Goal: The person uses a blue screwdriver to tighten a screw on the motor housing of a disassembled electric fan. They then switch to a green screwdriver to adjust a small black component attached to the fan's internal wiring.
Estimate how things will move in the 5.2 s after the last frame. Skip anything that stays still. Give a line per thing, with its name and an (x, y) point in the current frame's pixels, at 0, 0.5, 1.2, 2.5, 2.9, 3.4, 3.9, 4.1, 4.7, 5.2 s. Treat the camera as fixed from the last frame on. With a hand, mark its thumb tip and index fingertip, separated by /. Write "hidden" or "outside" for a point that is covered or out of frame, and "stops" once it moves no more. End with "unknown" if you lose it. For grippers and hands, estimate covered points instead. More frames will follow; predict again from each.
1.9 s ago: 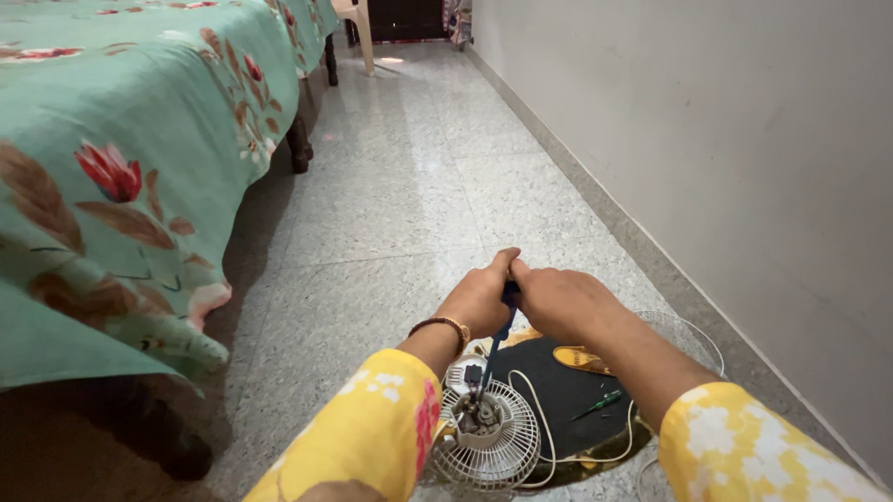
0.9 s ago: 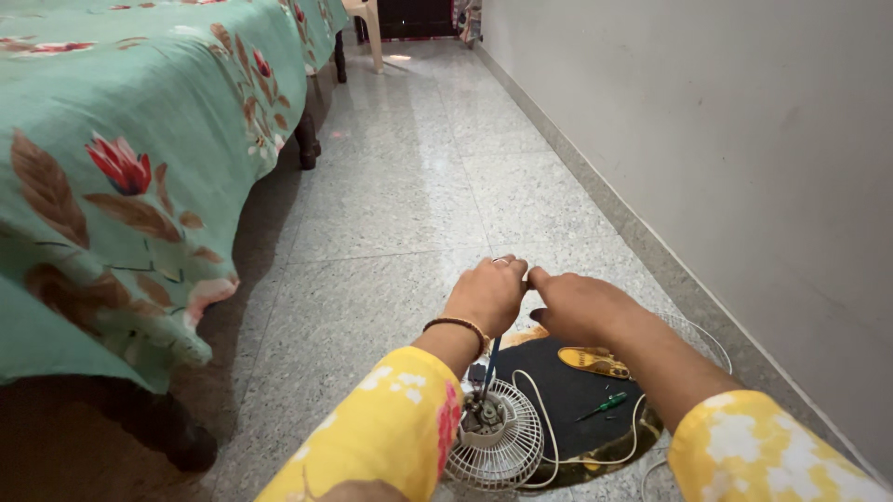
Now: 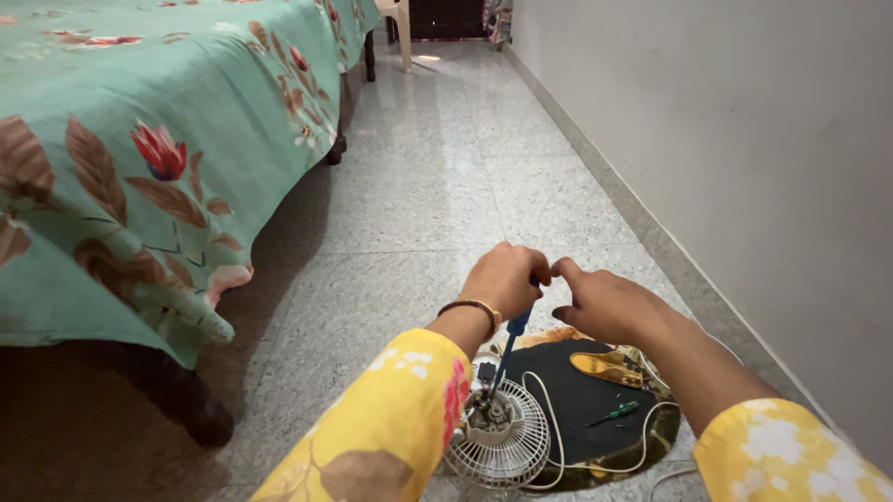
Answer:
blue screwdriver: (515, 332) (500, 359) hidden (520, 336) (524, 334) (530, 334) (521, 331) (527, 331) (515, 330) (520, 333)
left hand: (531, 290)/(546, 282) (541, 289)/(554, 284) (546, 299)/(547, 274) (544, 295)/(552, 256) (552, 301)/(545, 273) (542, 293)/(556, 280) (533, 281)/(546, 260) (544, 285)/(550, 255) (531, 290)/(535, 242) (543, 289)/(542, 281)
right hand: (559, 315)/(561, 274) (557, 321)/(567, 283) (562, 320)/(565, 282) (560, 304)/(550, 271) (562, 297)/(546, 271) (550, 295)/(580, 300) (555, 287)/(559, 271) (562, 290)/(566, 278) (552, 287)/(549, 276) (547, 286)/(563, 295)

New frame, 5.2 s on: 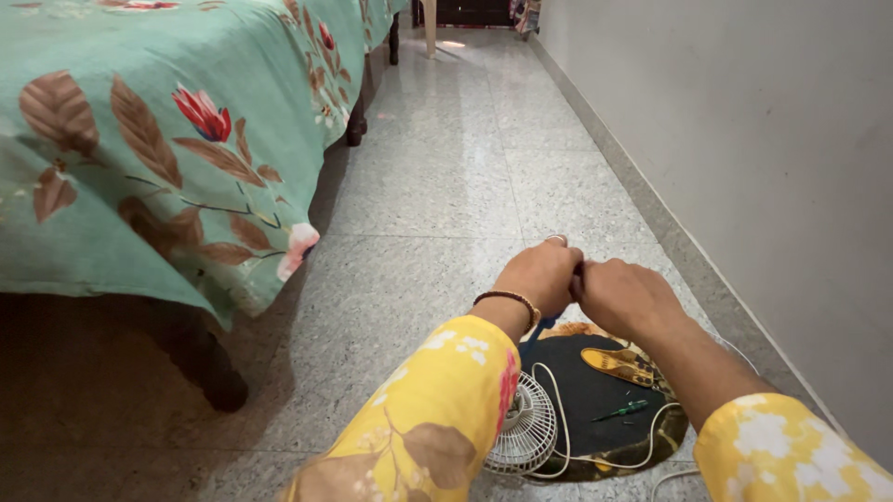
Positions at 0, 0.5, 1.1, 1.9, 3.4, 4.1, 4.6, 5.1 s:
blue screwdriver: (544, 325) (546, 330) (544, 329) (541, 329) (519, 315) (531, 293) (515, 290) (493, 283)
left hand: (572, 282)/(571, 275) (582, 300)/(584, 267) (576, 293)/(579, 259) (567, 285)/(584, 228) (531, 275)/(521, 267) (556, 259)/(538, 260) (528, 246)/(506, 248) (497, 227)/(477, 237)
right hand: (577, 280)/(591, 290) (580, 296)/(597, 296) (584, 285)/(594, 288) (579, 283)/(592, 279) (576, 341)/(566, 335) (532, 405)/(519, 387) (539, 406)/(523, 382) (534, 394)/(534, 386)

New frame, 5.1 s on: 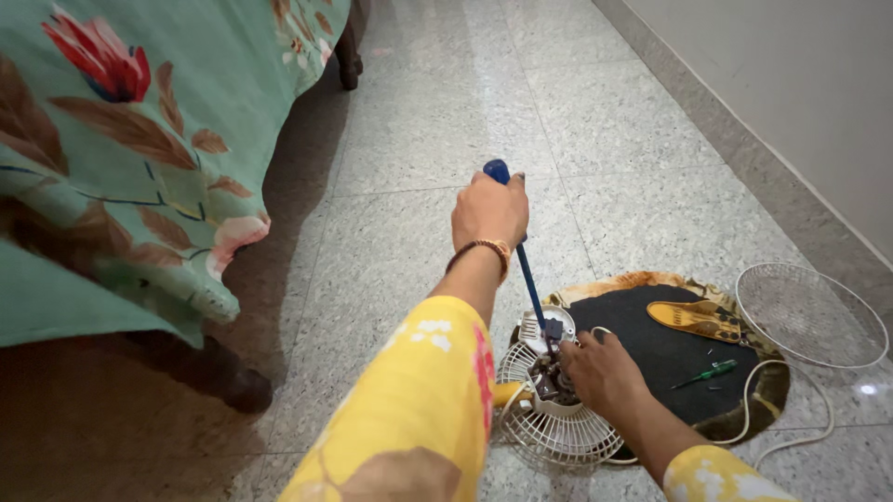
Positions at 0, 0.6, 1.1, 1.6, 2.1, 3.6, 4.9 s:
blue screwdriver: (519, 251) (550, 244) (584, 262) (577, 274) (573, 280) (581, 278) (567, 274)
left hand: (518, 176)/(491, 191) (567, 173)/(537, 182) (614, 178)/(574, 191) (608, 199)/(567, 204) (606, 206)/(567, 209) (622, 212)/(585, 209) (577, 246)/(569, 232)
right hand: (581, 374)/(578, 364) (603, 277)/(597, 240) (583, 253)/(604, 219) (588, 253)/(602, 234) (590, 258)/(602, 235) (596, 263)/(614, 243) (564, 220)/(591, 201)

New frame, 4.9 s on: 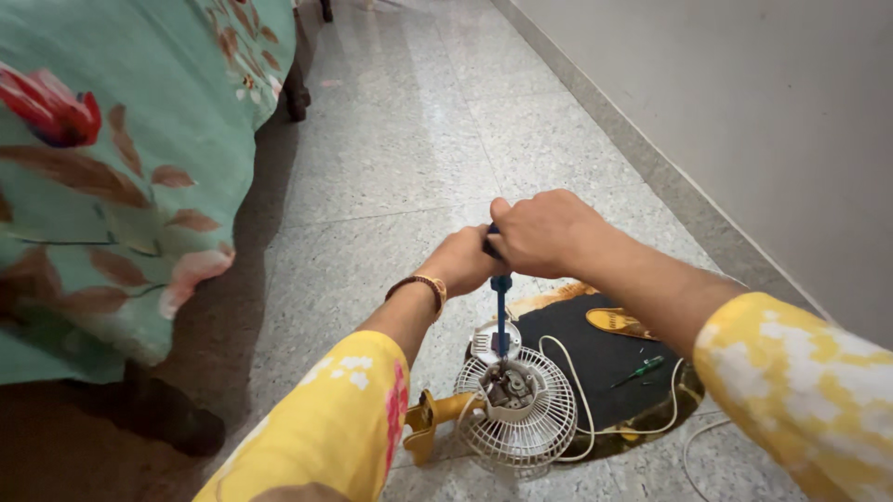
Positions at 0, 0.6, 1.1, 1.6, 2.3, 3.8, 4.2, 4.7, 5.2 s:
blue screwdriver: (501, 290) (514, 291) (521, 294) (518, 298) (518, 298) (517, 300) (516, 297) (509, 292) (504, 291)
left hand: (509, 263)/(502, 251) (521, 267)/(509, 247) (535, 275)/(522, 257) (531, 280)/(521, 258) (526, 282)/(524, 260) (530, 283)/(525, 272) (529, 277)/(510, 269) (510, 308)/(506, 290) (512, 300)/(495, 291)
right hand: (493, 241)/(516, 223) (508, 243)/(520, 232) (530, 260)/(540, 241) (520, 260)/(544, 238) (510, 260)/(548, 247) (523, 254)/(538, 238) (519, 256)/(523, 233) (513, 265)/(518, 237) (518, 251)/(521, 231)

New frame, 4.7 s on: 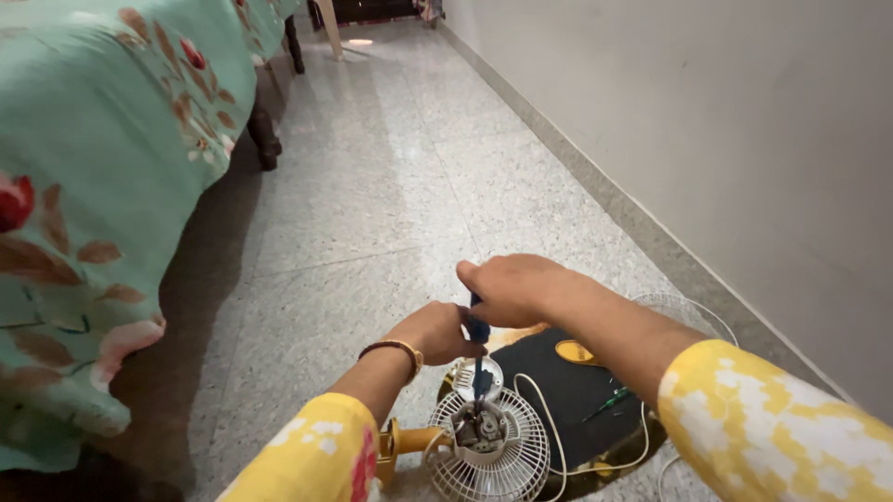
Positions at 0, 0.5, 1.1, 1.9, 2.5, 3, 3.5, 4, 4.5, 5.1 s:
blue screwdriver: (479, 339) (475, 336) (498, 334) (542, 347) (578, 405) (585, 437) stops
small green screwdriver: (607, 403) (607, 403) (607, 403) (607, 403) (607, 403) (607, 403) (607, 403) (591, 389) (594, 388) (554, 349)
left hand: (480, 355)/(476, 336) (482, 346)/(466, 338) (483, 347)/(472, 335) (479, 352)/(474, 349) (465, 353)/(458, 342) (464, 366)/(450, 359) (467, 376)/(459, 376) (473, 379)/(458, 372) (473, 374)/(457, 370) (469, 371)/(458, 372)
right hand: (476, 315)/(480, 286) (481, 300)/(484, 280) (496, 297)/(511, 283) (490, 280)/(509, 275) (515, 360)/(529, 354) (542, 393)/(548, 387) (558, 433)/(567, 434) (593, 376)/(590, 377) (646, 401)/(636, 400) (626, 396)/(624, 387)

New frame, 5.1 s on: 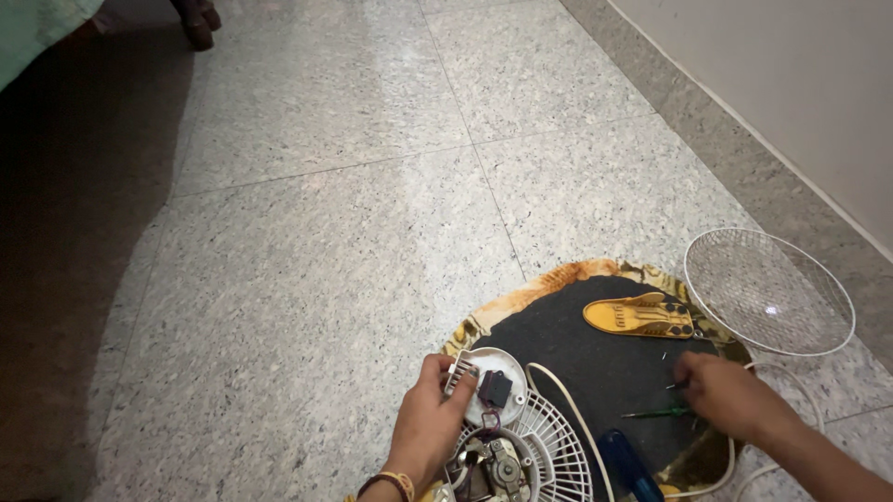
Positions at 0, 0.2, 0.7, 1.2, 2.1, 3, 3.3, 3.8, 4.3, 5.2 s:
small metal screw: (671, 386) (671, 385) hidden hidden (505, 364) (495, 362) (491, 369) (477, 367) stops
left hand: (471, 375)/(453, 368) (469, 373)/(452, 371) (486, 391)/(460, 374) (476, 386)/(459, 350) (482, 376)/(468, 360) (480, 376)/(474, 356) (481, 380)/(477, 362) (487, 375)/(480, 356) stops
right hand: (688, 396)/(684, 382) (683, 394)/(678, 378) (684, 400)/(675, 388) (636, 359)/(632, 350) (525, 370)/(523, 363) (525, 374)/(513, 360) (516, 377)/(515, 368) (509, 373)/(505, 360) stops

